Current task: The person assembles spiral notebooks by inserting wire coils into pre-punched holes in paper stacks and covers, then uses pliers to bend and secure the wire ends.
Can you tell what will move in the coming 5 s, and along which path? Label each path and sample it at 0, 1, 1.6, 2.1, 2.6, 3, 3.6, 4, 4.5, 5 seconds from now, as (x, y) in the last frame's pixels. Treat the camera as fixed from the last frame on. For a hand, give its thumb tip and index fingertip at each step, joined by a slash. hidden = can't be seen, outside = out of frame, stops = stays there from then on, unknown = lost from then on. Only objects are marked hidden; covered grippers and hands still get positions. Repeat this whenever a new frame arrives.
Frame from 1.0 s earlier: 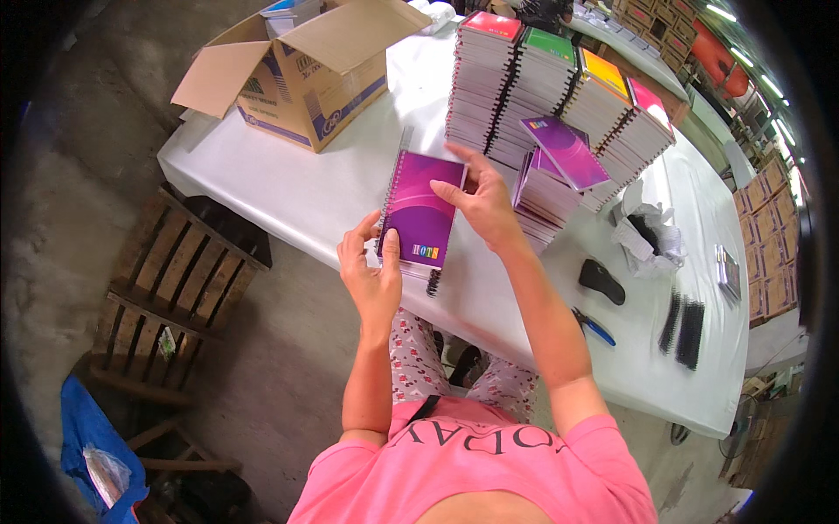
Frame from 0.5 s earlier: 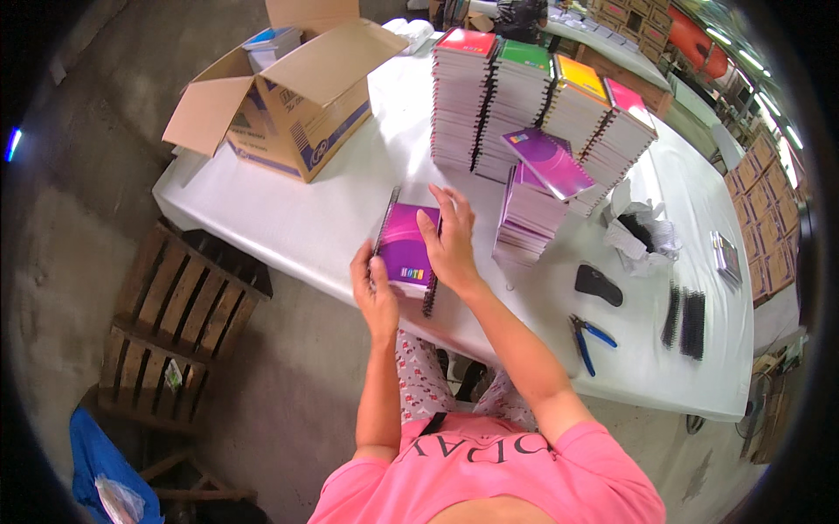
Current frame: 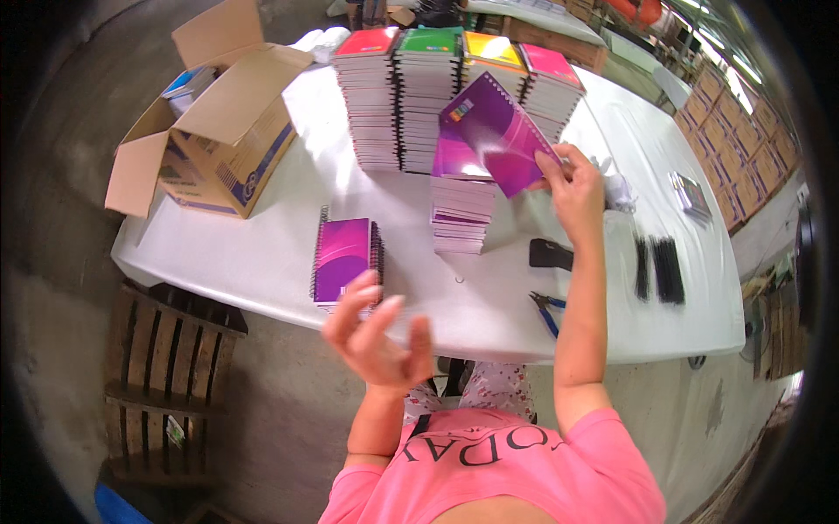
purple notebook with punched pages: (498, 134) (461, 305) (465, 310) (469, 305) (470, 305) (475, 309) (481, 308) (486, 305) stops
black wire coil: hidden hidden (538, 302) (531, 316) (541, 331) (530, 322) (517, 319) (509, 313) (496, 299) (496, 302)
black rubber sole pad: (551, 255) (551, 255) (551, 255) (551, 255) (551, 255) (550, 318) (565, 310) (544, 312) (491, 283) (495, 266)
left hand: (423, 319)/(385, 299) (504, 311)/(478, 302) (505, 314)/(481, 302) (508, 318)/(481, 299) (505, 320)/(478, 301) (501, 323)/(471, 306) (505, 323)/(473, 302) (504, 323)/(475, 294) (499, 317)/(453, 269) (491, 310)/(452, 267)
right hand: (531, 163)/(535, 163) (648, 260)/(650, 243) (528, 309)/(528, 295) (526, 328)/(518, 304) (539, 292)/(530, 279) (537, 310)/(530, 298) (541, 309)/(535, 298) (532, 303)/(519, 290) (509, 290)/(490, 278) (523, 274)/(509, 256)

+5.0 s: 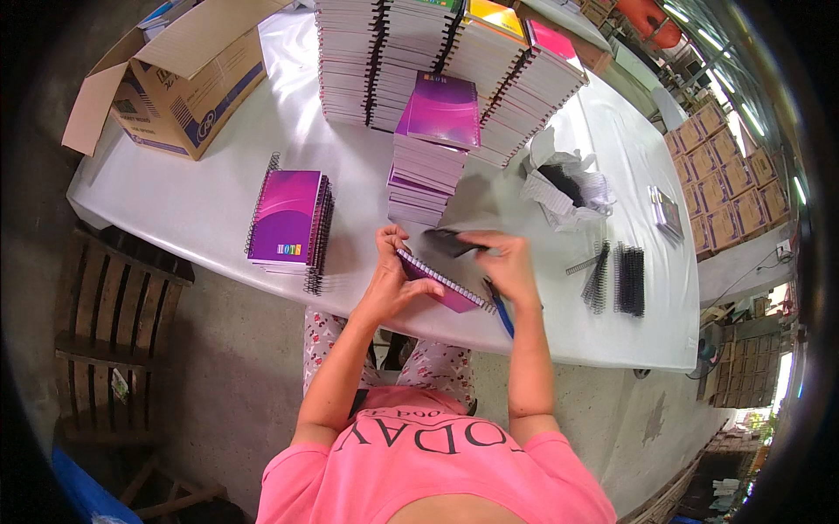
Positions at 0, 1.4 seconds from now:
purple notebook with punched pages: (439, 283) (412, 257)
black wire coil: (448, 282) (429, 242)
black rubber sole pad: (452, 242) (508, 231)
blue-handled pliers: (499, 307) (452, 316)
left hand: (442, 289)/(406, 237) (412, 274)/(394, 258)
right hand: (482, 256)/(469, 235) (457, 329)/(455, 298)

